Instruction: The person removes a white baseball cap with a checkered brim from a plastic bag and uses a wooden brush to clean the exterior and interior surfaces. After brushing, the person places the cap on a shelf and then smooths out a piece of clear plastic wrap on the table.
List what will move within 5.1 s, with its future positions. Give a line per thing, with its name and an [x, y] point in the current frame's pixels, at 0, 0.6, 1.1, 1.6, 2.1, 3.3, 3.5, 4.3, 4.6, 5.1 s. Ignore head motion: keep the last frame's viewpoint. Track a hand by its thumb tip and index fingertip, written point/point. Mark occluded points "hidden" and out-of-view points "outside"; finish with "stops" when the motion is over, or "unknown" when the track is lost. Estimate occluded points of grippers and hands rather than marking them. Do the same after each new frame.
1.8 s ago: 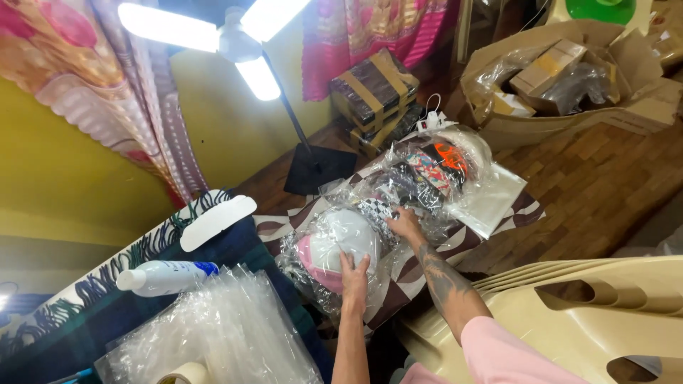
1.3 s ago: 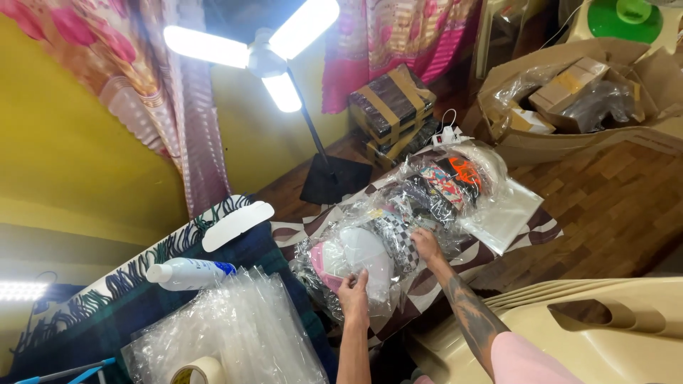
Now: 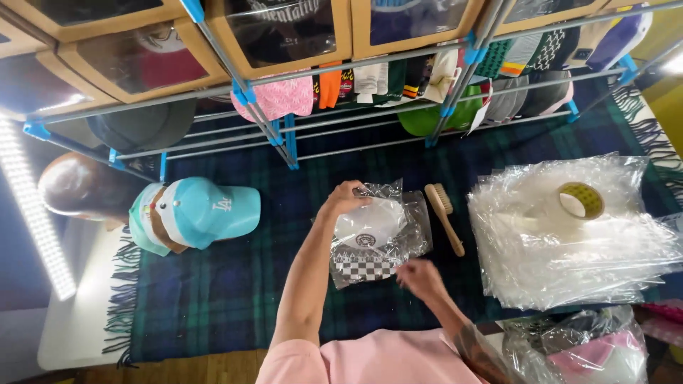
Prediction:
white cap with checkered brim: [368, 235] [371, 230] [356, 221] [350, 218] [350, 218] [357, 213] [361, 238] [385, 221] [365, 239] [365, 238]
clear plastic bag: [382, 235] [384, 233] [380, 260] [378, 251] [382, 252] [398, 247] [405, 255] [216, 267] [258, 257] [484, 174]
left hand: [375, 203]/[367, 192] [377, 184]/[378, 185] [373, 172]/[363, 177] [387, 307]/[384, 294] [399, 321]/[391, 320] [390, 250]/[390, 238] [345, 187]/[324, 173] [158, 375]/[169, 375] [202, 355]/[207, 348] [372, 176]/[374, 182]
right hand: [394, 269]/[395, 276] [383, 292]/[389, 293] [425, 316]/[427, 315] [431, 298]/[427, 295] [441, 299]/[432, 301] [376, 245]/[376, 254] [391, 268]/[389, 260] [399, 259]/[403, 255] [382, 275]/[395, 288] [588, 197]/[577, 205]

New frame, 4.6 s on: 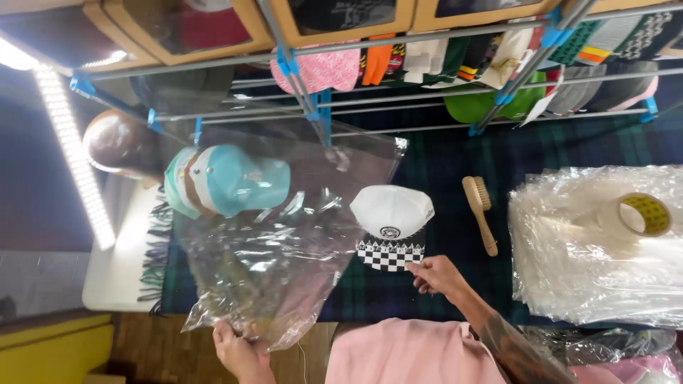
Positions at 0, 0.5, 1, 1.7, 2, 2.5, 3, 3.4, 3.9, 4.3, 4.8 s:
white cap with checkered brim: [392, 225] [392, 224] [392, 224] [392, 224] [389, 215] [392, 201] [398, 198] [409, 207] [398, 201] [407, 202] [389, 192]
clear plastic bag: [283, 235] [536, 172] [638, 171] [603, 170] stops
wooden brush: [479, 213] [479, 213] [479, 213] [448, 229] [430, 243] [404, 231] [379, 227] [397, 234] [382, 226] [378, 232] [400, 248]
left hand: [224, 322]/[229, 315] [409, 161]/[410, 168] [510, 145]/[490, 146] [357, 253]/[358, 257] [379, 236]/[376, 236] [395, 254]/[391, 246] [395, 258]/[393, 256] [377, 231]/[394, 222] [355, 218]/[385, 211] [362, 222]/[378, 214] [336, 205]/[362, 195]
right hand: [407, 264]/[418, 279] [659, 209]/[642, 217] [660, 246]/outside [434, 237]/[437, 239] [417, 245]/[421, 256] [415, 226]/[423, 243] [388, 225]/[407, 244] [409, 235]/[416, 258] [397, 225]/[406, 252] [391, 230]/[403, 256] [410, 244]/[422, 263]

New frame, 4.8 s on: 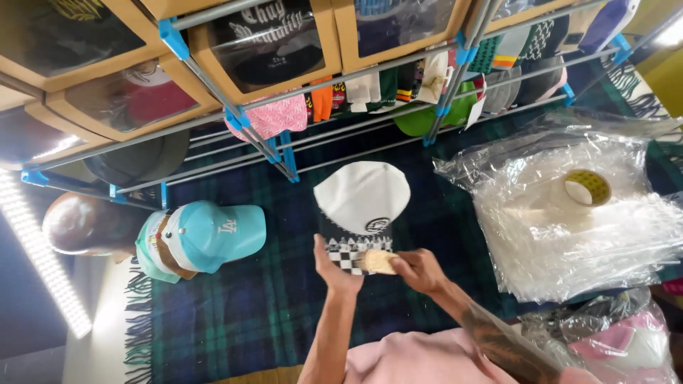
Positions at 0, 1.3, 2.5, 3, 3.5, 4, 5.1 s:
white cap with checkered brim: [361, 211] [360, 209] [354, 213] [373, 224] [371, 233] [357, 227] [379, 255]
wooden brush: [382, 262] [387, 234] [386, 213] [374, 203] [381, 205] [366, 242] [365, 256]
left hand: [313, 235]/[336, 219] [347, 249]/[354, 225] [362, 254]/[356, 230] [362, 258]/[360, 240] [353, 260]/[361, 242] [339, 243]/[344, 224] [345, 268]/[351, 256]
right hand: [391, 256]/[406, 272] [401, 234]/[403, 248] [402, 214]/[414, 234] [389, 204]/[402, 222] [393, 203]/[409, 215] [377, 244]/[396, 251] [374, 244]/[385, 233]

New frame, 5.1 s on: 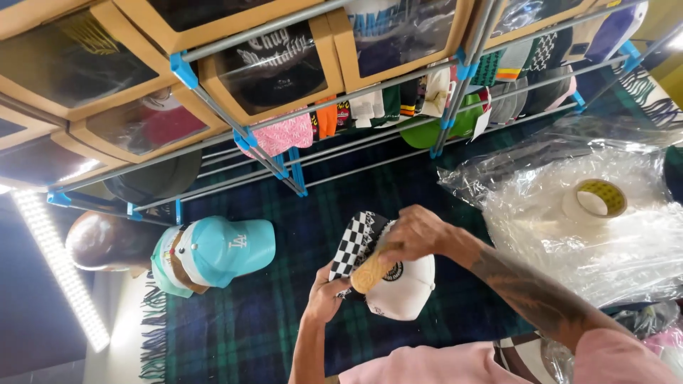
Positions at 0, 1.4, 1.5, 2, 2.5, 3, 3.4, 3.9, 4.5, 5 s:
white cap with checkered brim: [386, 271] [366, 228] [371, 227] [342, 235] [327, 234] [335, 235] [332, 242] [334, 238] [354, 221] [365, 239]
wooden brush: [372, 271] [365, 285] [368, 295] [398, 306] [411, 220] [354, 268] [374, 241] [355, 288] [365, 257] [374, 236]
left hand: [352, 283]/[358, 271] [352, 251]/[355, 240] [339, 249]/[356, 238] [312, 232]/[311, 214] [310, 234]/[313, 215] [310, 227]/[316, 205] [311, 225]/[320, 203] [314, 227]/[327, 204] [326, 233]/[344, 209] [327, 236]/[349, 213]
right hand: [381, 259]/[392, 248] [373, 320]/[368, 258] [368, 320]/[373, 258] [392, 297]/[395, 268] [413, 240]/[418, 213] [368, 284]/[359, 257] [388, 262]/[385, 236] [375, 301]/[355, 270] [379, 270]/[369, 242] [388, 251]/[384, 242]

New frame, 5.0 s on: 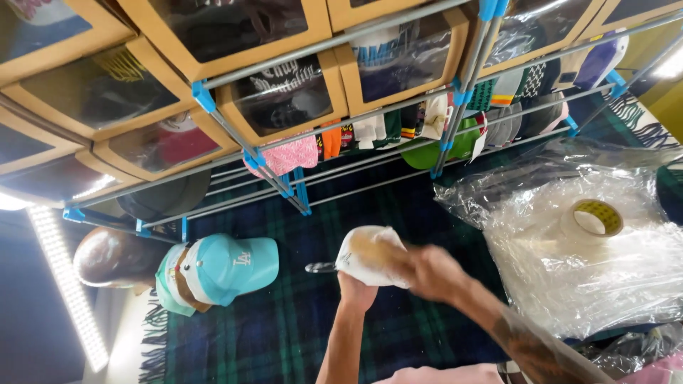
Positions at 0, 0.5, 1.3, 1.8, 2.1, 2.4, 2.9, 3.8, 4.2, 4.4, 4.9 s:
white cap with checkered brim: [368, 257] [371, 264] [363, 251] [354, 245] [344, 252] [312, 249] [357, 257] [339, 258] [333, 229] [323, 231] [364, 224]
wooden brush: [378, 254] [383, 239] [397, 215] [372, 269] [357, 269] [409, 263] [380, 213] [412, 217] [391, 246] [384, 247] [428, 237]
left hand: [331, 253]/[353, 230] [333, 252]/[358, 230] [326, 252]/[357, 232] [332, 254]/[351, 236] [342, 255]/[360, 236] [301, 258]/[317, 240] [330, 248]/[344, 231] [315, 246]/[326, 230] [339, 238]/[345, 218] [333, 239]/[335, 219] [339, 262]/[305, 249]
right hand: [391, 268]/[387, 260] [399, 256]/[390, 230] [410, 232]/[411, 204] [386, 287]/[379, 252] [370, 289]/[369, 253] [425, 280]/[422, 250] [395, 234]/[394, 209] [409, 244]/[425, 213] [381, 265]/[386, 263] [374, 264]/[376, 255] [407, 254]/[410, 249]

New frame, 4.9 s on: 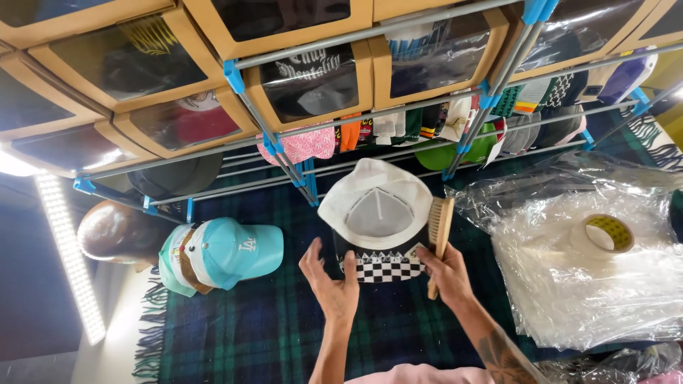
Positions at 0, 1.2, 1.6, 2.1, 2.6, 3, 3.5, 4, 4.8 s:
white cap with checkered brim: [376, 219] [399, 227] [398, 224] [370, 222] [394, 219] [383, 241] [407, 247] [388, 236] [395, 254]
wooden brush: [440, 237] [420, 241] [415, 281] [392, 228] [383, 245] [408, 222] [389, 261] [385, 256] [390, 214]
left hand: [352, 255]/[318, 239] [368, 265]/[369, 260] [391, 267]/[383, 244] [347, 258]/[342, 252] [365, 252]/[356, 253] [364, 232]/[363, 214] [385, 237]/[388, 225] [359, 247]/[349, 237] [336, 238]/[349, 251]
right hand: [417, 253]/[419, 247] [430, 246]/[425, 223] [411, 239]/[400, 253] [407, 240]/[403, 219] [399, 259]/[390, 233] [424, 237]/[405, 225] [401, 275]/[392, 274] [399, 262]/[390, 255] [402, 232]/[397, 208]

